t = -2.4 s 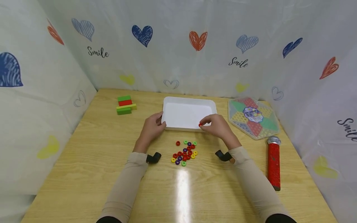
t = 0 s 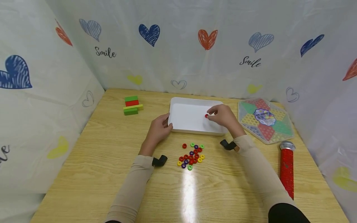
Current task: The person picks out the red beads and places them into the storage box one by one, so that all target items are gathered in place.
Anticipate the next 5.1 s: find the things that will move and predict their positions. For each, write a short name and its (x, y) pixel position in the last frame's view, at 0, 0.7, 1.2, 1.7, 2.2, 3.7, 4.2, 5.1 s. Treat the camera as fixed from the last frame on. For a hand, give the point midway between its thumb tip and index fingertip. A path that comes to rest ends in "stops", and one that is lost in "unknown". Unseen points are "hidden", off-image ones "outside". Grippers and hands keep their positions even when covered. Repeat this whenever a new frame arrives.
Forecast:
red bead: (200, 150) (200, 150) (200, 150) (200, 149) (201, 148) (206, 122) stops
right hand: (206, 115) (200, 140) (197, 149) (197, 152) (198, 150) (204, 123) (206, 123) (202, 127)

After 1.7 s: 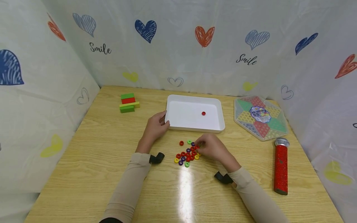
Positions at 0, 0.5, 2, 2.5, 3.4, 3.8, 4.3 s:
red bead: (197, 147) (198, 145) (203, 120) stops
right hand: (194, 150) (195, 147) (201, 121) (203, 121) (199, 124) (196, 135) (191, 147)

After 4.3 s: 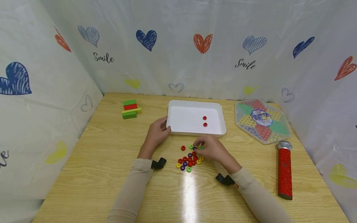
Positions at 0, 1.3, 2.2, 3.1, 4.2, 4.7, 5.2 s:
red bead: (194, 154) (194, 153) (198, 138) (198, 124) (196, 126) stops
right hand: (192, 151) (190, 156) (196, 140) (196, 125) (194, 127) (191, 129) (183, 140)

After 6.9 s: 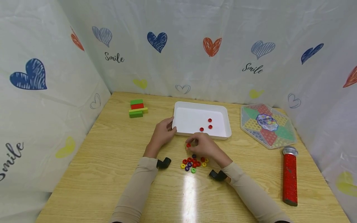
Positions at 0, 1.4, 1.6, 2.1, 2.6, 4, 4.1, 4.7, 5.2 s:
red bead: (189, 146) (190, 126) stops
right hand: (186, 148) (188, 128) (188, 129) (189, 129) (191, 129) (200, 157) (201, 159) stops

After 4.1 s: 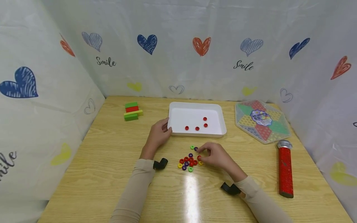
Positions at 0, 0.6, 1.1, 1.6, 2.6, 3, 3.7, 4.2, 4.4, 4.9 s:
red bead: (199, 158) (200, 157) (199, 156) (199, 148) (197, 127) (194, 122) (192, 121) (193, 120) (193, 117) (192, 111)
right hand: (196, 158) (196, 160) (196, 159) (196, 150) (194, 129) (190, 123) (189, 122) (190, 121) (190, 121) (188, 124)

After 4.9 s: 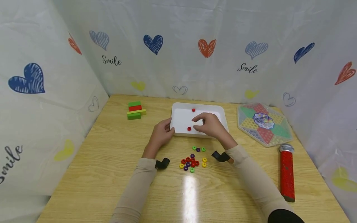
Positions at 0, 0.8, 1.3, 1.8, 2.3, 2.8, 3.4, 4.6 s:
red bead: (197, 163) (197, 163) (197, 163) (197, 162) (197, 161) (198, 152) (197, 134) (195, 121)
right hand: (192, 125) (194, 150) (195, 161) (194, 166) (194, 165) (195, 155) (194, 136) (192, 123)

